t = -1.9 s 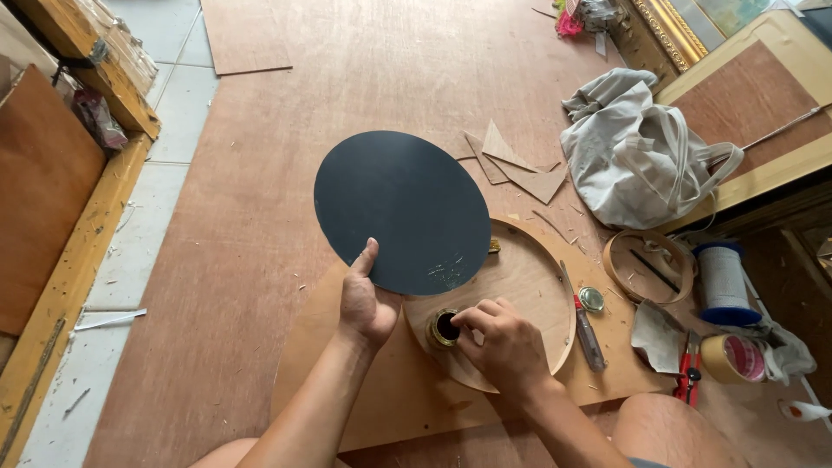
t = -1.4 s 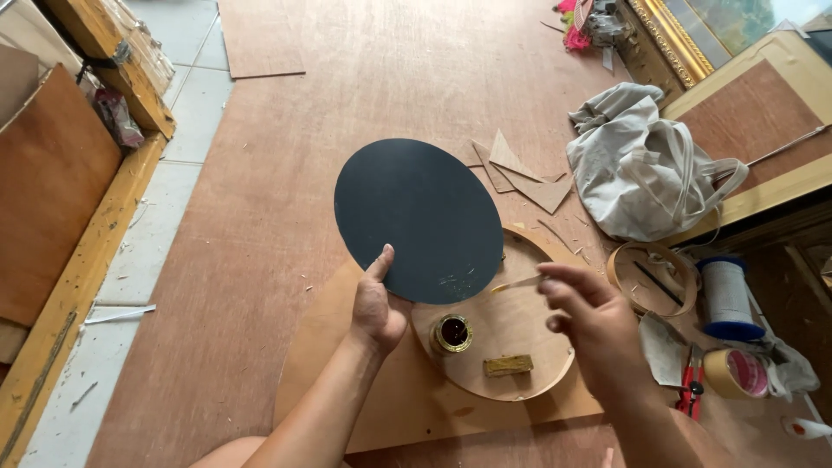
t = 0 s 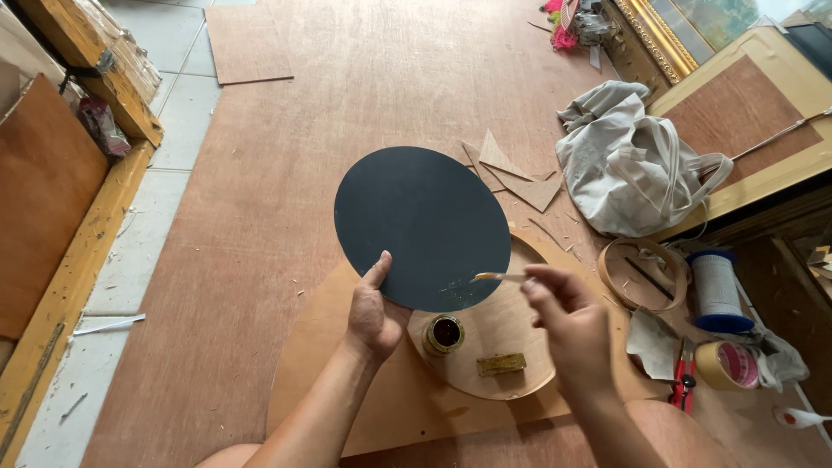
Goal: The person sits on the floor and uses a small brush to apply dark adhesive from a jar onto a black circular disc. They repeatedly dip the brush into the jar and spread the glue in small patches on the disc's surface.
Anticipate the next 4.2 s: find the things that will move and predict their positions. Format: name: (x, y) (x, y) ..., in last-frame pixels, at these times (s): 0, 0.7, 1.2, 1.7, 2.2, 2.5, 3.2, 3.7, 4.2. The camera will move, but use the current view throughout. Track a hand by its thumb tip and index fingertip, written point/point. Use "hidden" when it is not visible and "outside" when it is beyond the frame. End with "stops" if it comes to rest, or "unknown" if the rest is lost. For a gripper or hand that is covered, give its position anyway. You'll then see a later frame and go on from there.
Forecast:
thin wooden glue stick: (503, 277) (471, 301) (468, 301) (493, 290) (464, 300) (485, 297) (465, 303) (482, 292) (473, 301)
right hand: (527, 286)/(526, 273) (477, 322)/(478, 322) (481, 319)/(479, 331) (498, 302)/(500, 317) (470, 317)/(473, 334) (487, 309)/(493, 330) (471, 324)/(473, 341) (488, 305)/(491, 322) (476, 320)/(480, 336)

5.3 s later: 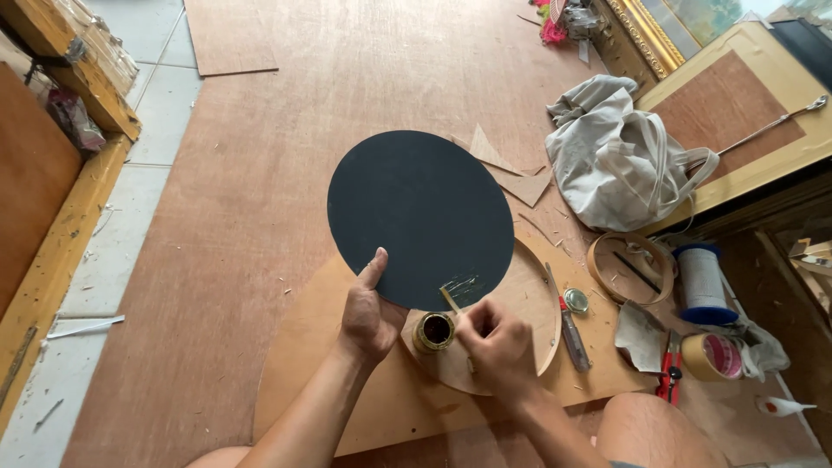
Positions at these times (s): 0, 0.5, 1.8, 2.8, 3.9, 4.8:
thin wooden glue stick: (452, 304) (485, 287) (468, 286) (469, 288) (460, 303) (481, 292)
right hand: (459, 321)/(465, 336) (488, 300)/(495, 319) (475, 299)/(480, 318) (473, 300)/(480, 319) (465, 323)/(472, 340) (487, 311)/(489, 326)

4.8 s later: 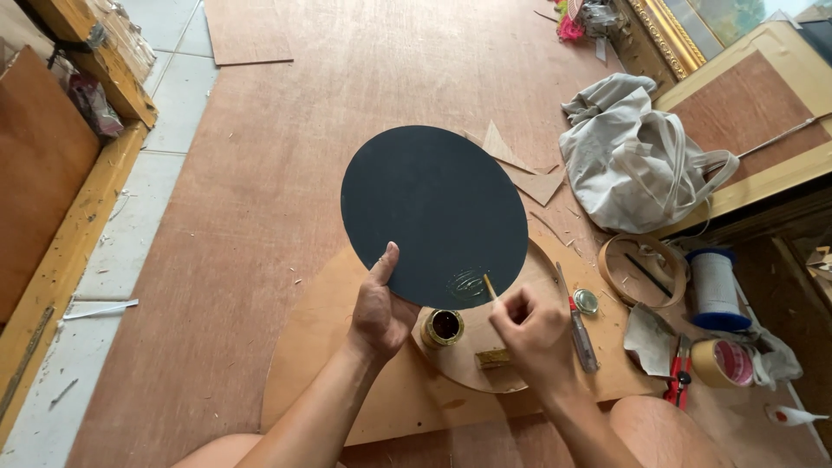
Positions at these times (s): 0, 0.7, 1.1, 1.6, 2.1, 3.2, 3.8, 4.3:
black circular disc: (434, 217) (437, 218) (438, 216) (438, 219) (377, 192) (402, 196) stops
thin wooden glue stick: (491, 290) (498, 292) (473, 308) (499, 280) (455, 323) (463, 315) (456, 316) (446, 314)
left hand: (391, 243)/(416, 229) (394, 242)/(419, 231) (394, 241)/(422, 231) (390, 236)/(407, 228) (327, 222)/(349, 208) (341, 221)/(364, 210) stops
right hand: (496, 309)/(498, 324) (493, 307)/(500, 327) (479, 328)/(485, 345) (500, 299)/(506, 306) (460, 326)/(464, 318) (466, 333)/(466, 330) (450, 332)/(464, 335) (450, 333)/(459, 332)

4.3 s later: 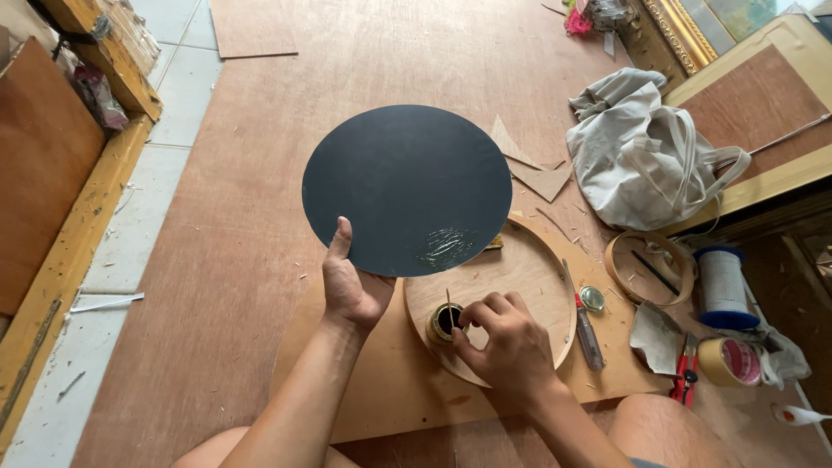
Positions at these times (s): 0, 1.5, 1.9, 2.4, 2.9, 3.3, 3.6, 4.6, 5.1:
black circular disc: (407, 190) (408, 190) (409, 191) (410, 191) (414, 191) (454, 226) (492, 340) (443, 208) (408, 201)
thin wooden glue stick: (451, 311) (456, 314) (462, 305) (472, 294) (457, 315) hidden hidden (459, 324) (466, 316)
left hand: (344, 216)/(370, 207) (345, 216)/(370, 206) (347, 216)/(371, 206) (342, 215)/(368, 209) (346, 216)/(371, 207) (365, 210)/(394, 202) (417, 249)/(423, 252) (377, 225)/(396, 212) (363, 227)/(378, 212)
right hand: (455, 330)/(464, 329) (461, 321)/(472, 335) (471, 306)/(469, 325) (478, 299)/(478, 316) (470, 316)/(475, 342) (613, 261)/(572, 257) (634, 252)/(567, 256) (525, 282)/(489, 279) (477, 326)/(474, 316)

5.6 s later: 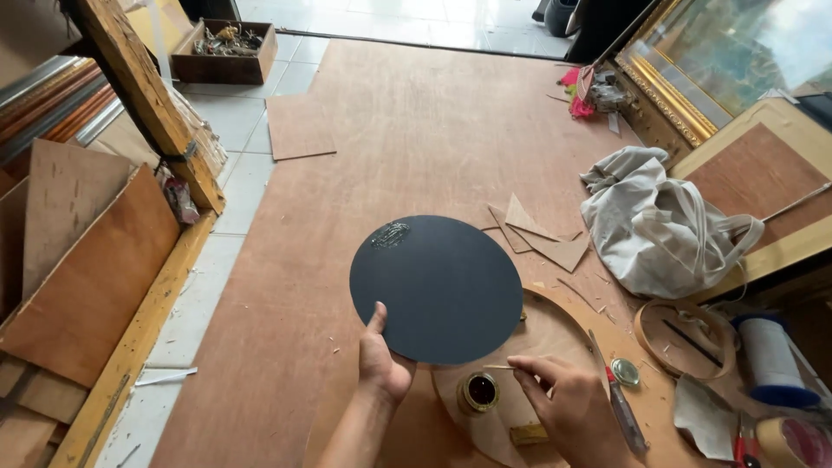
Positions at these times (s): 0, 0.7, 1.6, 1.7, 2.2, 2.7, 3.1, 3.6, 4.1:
black circular disc: (435, 289) (427, 279) (416, 286) (419, 288) (425, 287) (439, 285) (443, 286) (433, 288) (417, 281)
thin wooden glue stick: (503, 368) (486, 389) (533, 348) (536, 346) (587, 299) (515, 340) (498, 358) (521, 361) (487, 386)
left hand: (379, 301)/(404, 293) (346, 292)/(380, 282) (338, 300)/(359, 298) (340, 298)/(359, 299) (345, 297)/(366, 293) (351, 295)/(388, 282) (355, 295)/(394, 281) (347, 298)/(385, 286) (335, 297)/(362, 294)
right hand: (515, 373)/(508, 359) (488, 394)/(491, 393) (553, 349)/(562, 359) (557, 350)/(560, 353) (610, 314)/(615, 315) (534, 348)/(531, 354) (509, 378)/(509, 403) (521, 377)/(539, 398) (490, 386)/(485, 376)

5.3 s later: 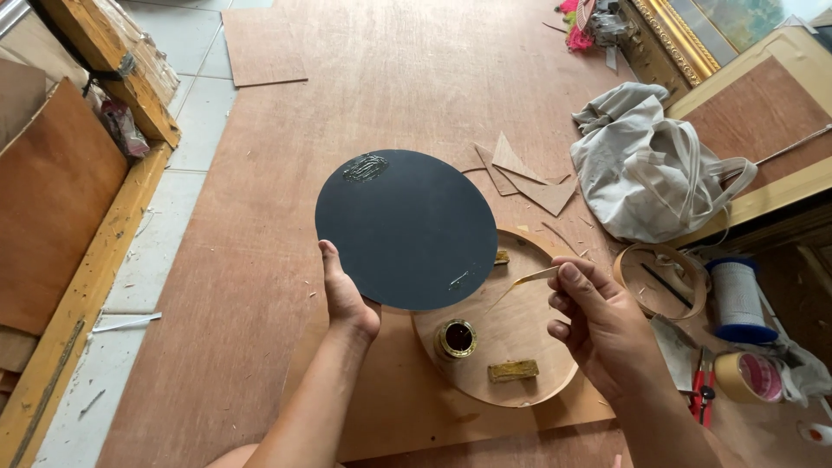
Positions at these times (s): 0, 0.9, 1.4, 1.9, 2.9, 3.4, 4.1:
black circular disc: (406, 229) (420, 230) (422, 229) (421, 227) (430, 233) stops
thin wooden glue stick: (537, 276) (477, 303) (495, 289) (474, 322) (506, 281) (472, 307) (504, 286)
left hand: (317, 239)/(341, 242) (327, 239)/(369, 229) (327, 239)/(369, 226) (322, 237)/(365, 224) (331, 240)/(375, 226) (330, 241)/(374, 230) (331, 243)/(369, 230)
right hand: (567, 270)/(560, 265) (493, 311)/(492, 320) (508, 301)/(508, 312) (488, 328)/(490, 334) (517, 294)/(519, 302) (486, 322)/(487, 331) (514, 298)/(516, 309)

